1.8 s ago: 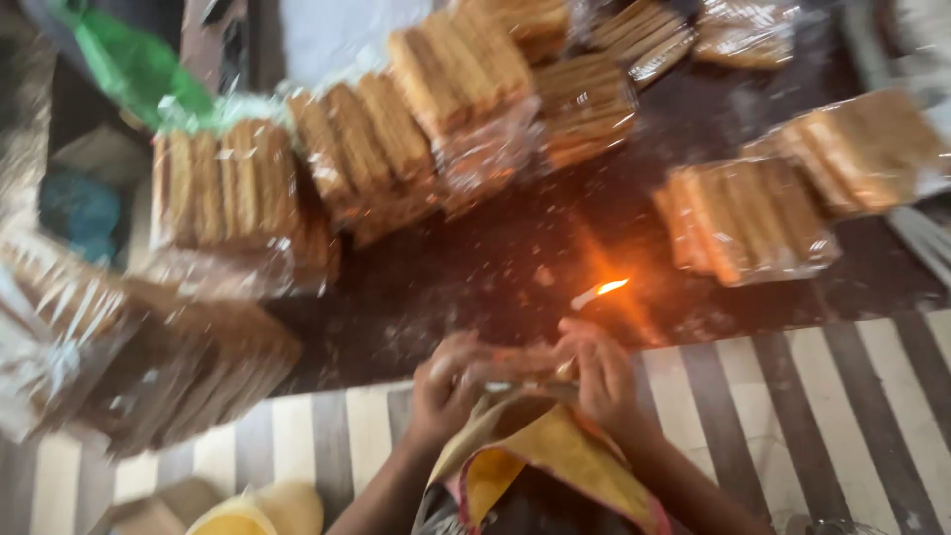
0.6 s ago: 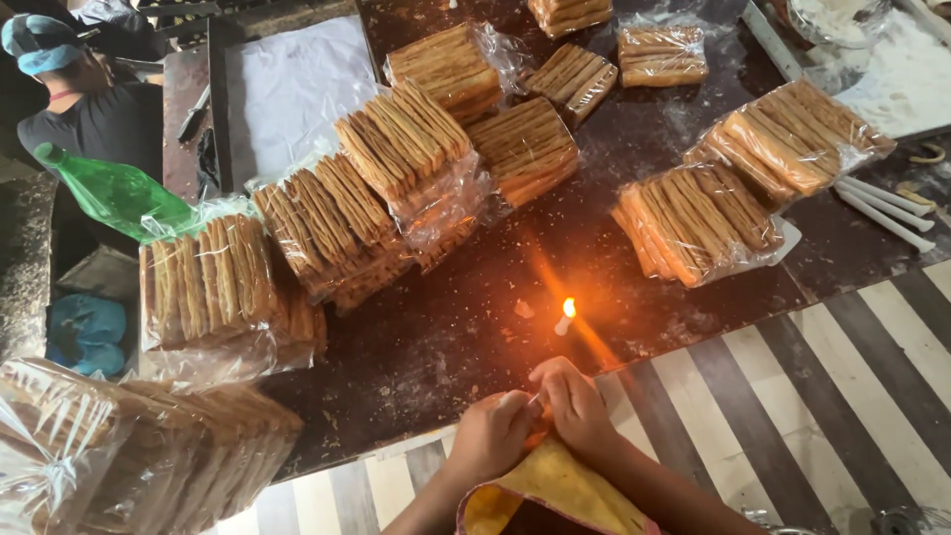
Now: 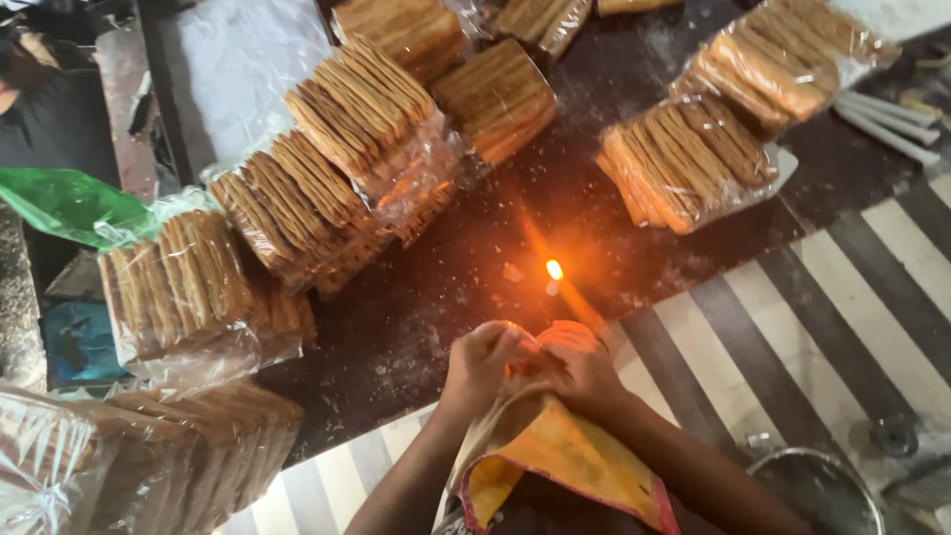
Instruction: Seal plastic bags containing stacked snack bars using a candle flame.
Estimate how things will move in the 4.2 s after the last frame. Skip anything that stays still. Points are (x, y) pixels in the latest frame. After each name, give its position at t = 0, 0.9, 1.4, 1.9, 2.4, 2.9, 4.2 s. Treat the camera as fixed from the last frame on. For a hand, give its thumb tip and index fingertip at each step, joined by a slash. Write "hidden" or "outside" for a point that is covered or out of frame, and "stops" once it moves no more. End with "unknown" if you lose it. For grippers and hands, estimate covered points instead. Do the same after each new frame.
clear bag of snack bars: (528, 372) (536, 343) (465, 346) (481, 357) (636, 237) (692, 162) (692, 162)
clear bag of snack bars: (361, 107) (361, 107) (361, 107) (361, 107) (361, 107) (361, 107) (400, 364)
left hand: (515, 330)/(521, 339) (527, 285)/(521, 293) (478, 368)/(453, 349) (467, 379)/(441, 361) (652, 343)/(607, 294) (533, 351)/(523, 338) (332, 328)/(340, 317)
right hand: (535, 357)/(538, 352) (560, 293)/(563, 298) (490, 365)/(494, 366) (534, 398)/(525, 386) (691, 275)/(691, 258) (716, 213)/(737, 187) (413, 388)/(411, 329)

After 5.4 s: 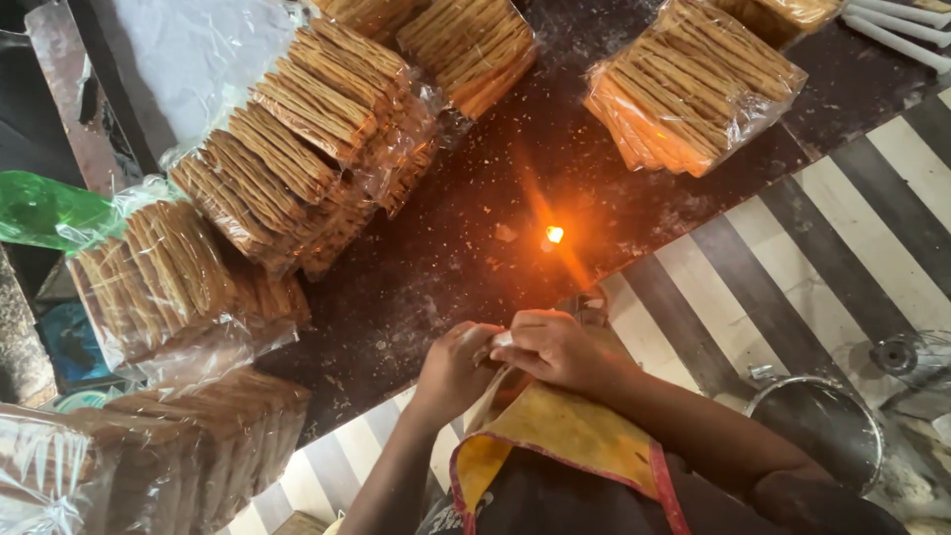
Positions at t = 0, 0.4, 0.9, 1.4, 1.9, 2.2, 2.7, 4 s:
clear bag of snack bars: (508, 379) (515, 358) (528, 341) (540, 311) (513, 294) (500, 306) (533, 302) (667, 91)
left hand: (502, 355)/(504, 332) (500, 323)/(512, 330) (517, 311)/(519, 298) (535, 251)/(531, 261) (489, 278)/(486, 280) (513, 338)/(488, 316) (501, 349)/(439, 299) (695, 284)/(685, 275)
right hand: (505, 351)/(502, 339) (533, 315)/(529, 292) (549, 323)/(548, 323) (574, 258)/(571, 263) (538, 287)/(537, 288) (527, 335)/(541, 345) (616, 351)/(622, 286) (775, 124)/(785, 97)

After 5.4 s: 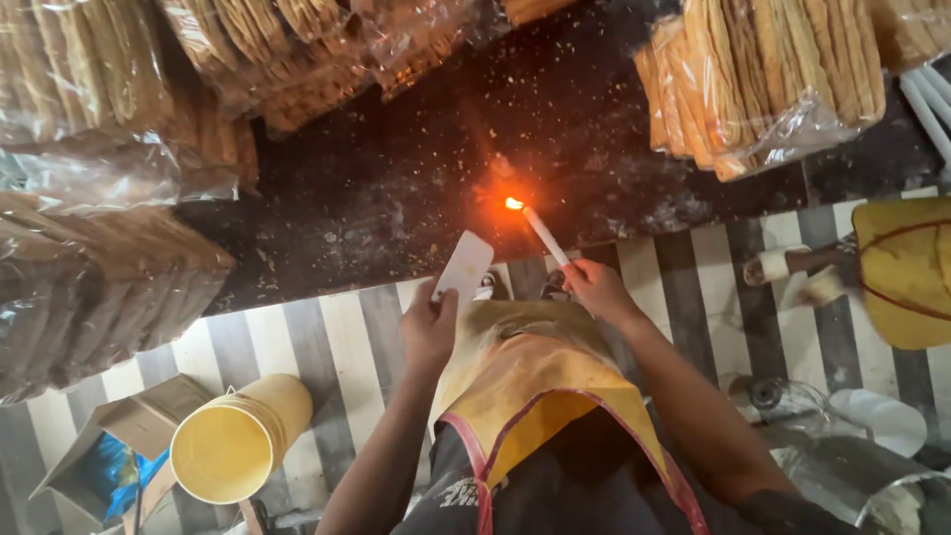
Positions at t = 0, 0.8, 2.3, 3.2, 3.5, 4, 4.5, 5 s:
white candle: (547, 239) (551, 251) (569, 261) (576, 262) (575, 263) (573, 266) (585, 273) (590, 272)
white plastic scraper: (464, 269) (512, 232) (552, 229) (530, 222) (545, 218) (532, 203) (524, 234) (561, 241)
left hand: (450, 292)/(443, 281) (501, 248)/(500, 251) (527, 257)/(527, 247) (506, 248)/(507, 231) (519, 239)/(518, 231) (521, 227)/(519, 222) (503, 256)/(500, 245) (536, 260)/(535, 253)
right hand: (566, 268)/(563, 273) (573, 273)/(561, 279) (592, 287)/(580, 294) (598, 286)/(584, 291) (598, 285)/(584, 293) (595, 287)/(584, 292) (606, 294)/(608, 284) (611, 295)/(612, 286)

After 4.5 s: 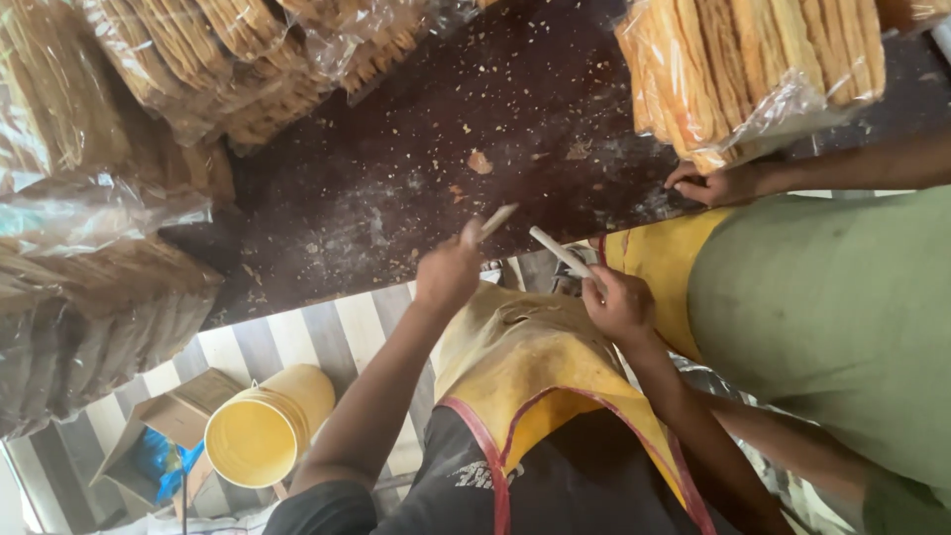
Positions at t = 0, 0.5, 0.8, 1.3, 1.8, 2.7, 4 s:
white candle: (565, 257) (568, 256) (572, 260) (569, 258) (488, 284) (451, 302) (477, 253)
white plastic scraper: (492, 224) (534, 228) (508, 200) (437, 213) stops
left hand: (474, 248)/(471, 238) (511, 249)/(510, 241) (488, 230)/(492, 208) (535, 270)/(528, 251) (482, 303)/(479, 283) (438, 322)/(455, 305) (471, 275)/(471, 261)
right hand: (586, 278)/(588, 268) (590, 280)/(591, 270) (593, 284)/(593, 271) (584, 292)/(579, 273) (548, 275)/(543, 255) (478, 294)/(479, 245) (488, 258)/(480, 235)

